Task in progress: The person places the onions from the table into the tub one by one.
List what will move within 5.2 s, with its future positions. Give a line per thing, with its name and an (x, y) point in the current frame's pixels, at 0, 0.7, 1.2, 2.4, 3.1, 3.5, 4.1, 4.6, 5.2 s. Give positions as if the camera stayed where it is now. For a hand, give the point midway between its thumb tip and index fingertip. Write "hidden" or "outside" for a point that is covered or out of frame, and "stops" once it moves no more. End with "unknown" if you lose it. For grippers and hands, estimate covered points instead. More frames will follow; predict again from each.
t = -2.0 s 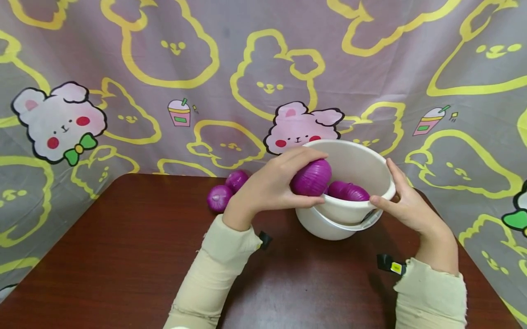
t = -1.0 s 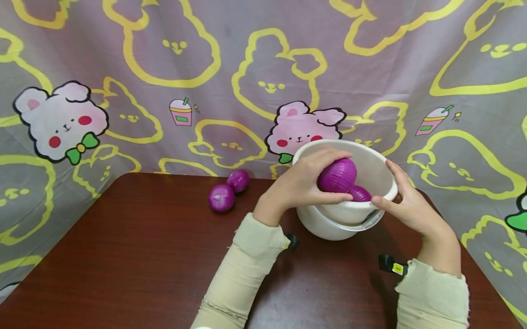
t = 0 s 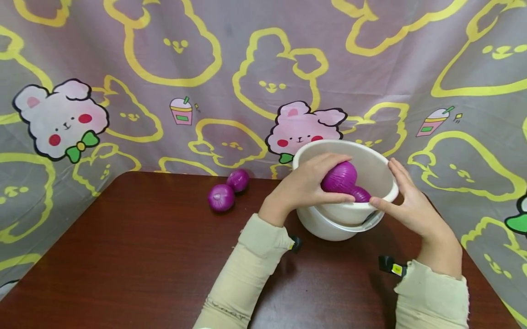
purple onion: (340, 177) (342, 180) (341, 188) stops
left hand: (352, 181) (353, 183) (353, 182) (320, 175) (285, 159) (271, 153) (245, 150) (235, 156) (231, 164)

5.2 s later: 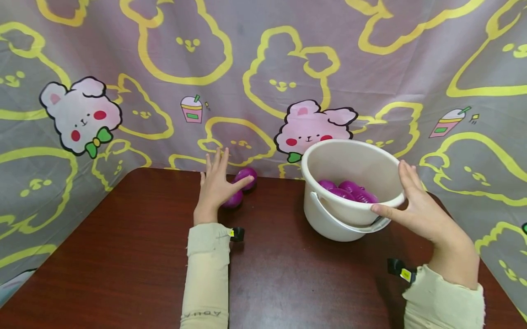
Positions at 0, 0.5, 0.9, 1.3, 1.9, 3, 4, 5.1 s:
purple onion with a pale patch: (234, 198) (234, 198) (234, 198) (236, 192) (234, 193) (231, 191) (225, 188) (214, 182)
left hand: (240, 162) (239, 173) (240, 181) (238, 185) (239, 191) (236, 192) (233, 188) (226, 179)

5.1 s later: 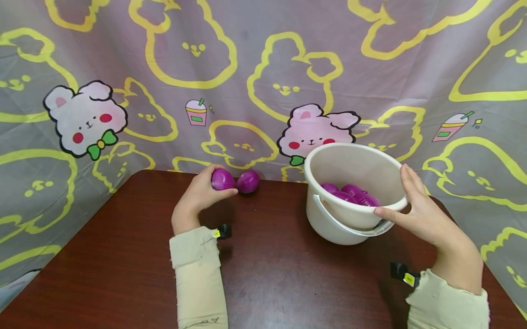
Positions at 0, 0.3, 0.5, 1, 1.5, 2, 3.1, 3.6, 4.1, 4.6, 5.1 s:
purple onion with a pale patch: (222, 181) (221, 179) (218, 178) (215, 175) (214, 173) (212, 172) (232, 171) (236, 171) (251, 173) (266, 176) (276, 179)
left hand: (229, 181) (228, 179) (226, 177) (224, 174) (223, 170) (223, 169) (243, 170) (247, 170) (262, 174) (278, 178) (289, 181)

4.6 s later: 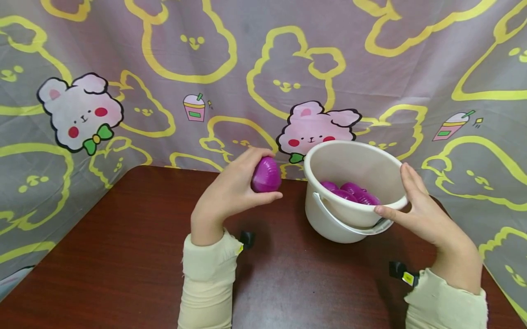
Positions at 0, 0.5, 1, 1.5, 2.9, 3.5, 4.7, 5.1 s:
purple onion with a pale patch: (266, 175) (276, 177) (289, 182) (304, 183) (336, 170) (346, 178) (335, 185) (335, 185)
left hand: (278, 176) (289, 179) (303, 186) (318, 186) (352, 170) (360, 181) (336, 174) (330, 171)

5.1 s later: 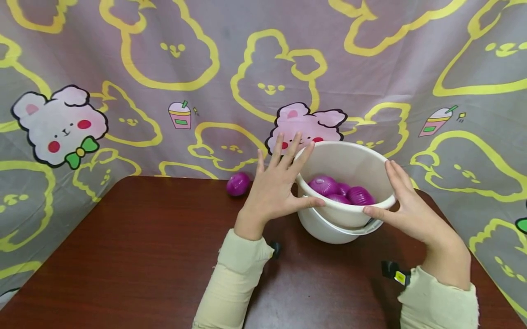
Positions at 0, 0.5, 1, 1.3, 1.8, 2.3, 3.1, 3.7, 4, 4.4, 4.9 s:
left hand: (317, 173) (304, 163) (280, 152) (270, 151) (257, 152) (250, 160) (251, 174) (252, 182) (253, 187) (254, 190) (254, 192)

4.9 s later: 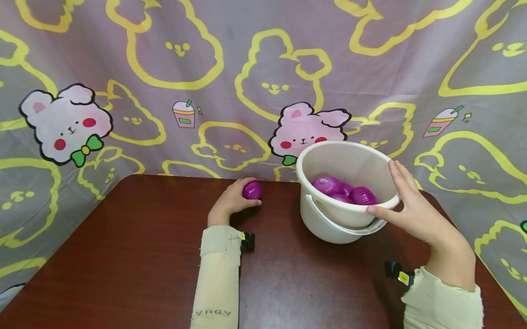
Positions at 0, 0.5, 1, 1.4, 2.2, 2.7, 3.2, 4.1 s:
small purple onion: (252, 190) (250, 184) (250, 184) (247, 180) (241, 174) (236, 170) (239, 168) (293, 169)
left hand: (257, 191) (256, 185) (256, 184) (253, 179) (250, 173) (247, 168) (252, 166) (304, 166)

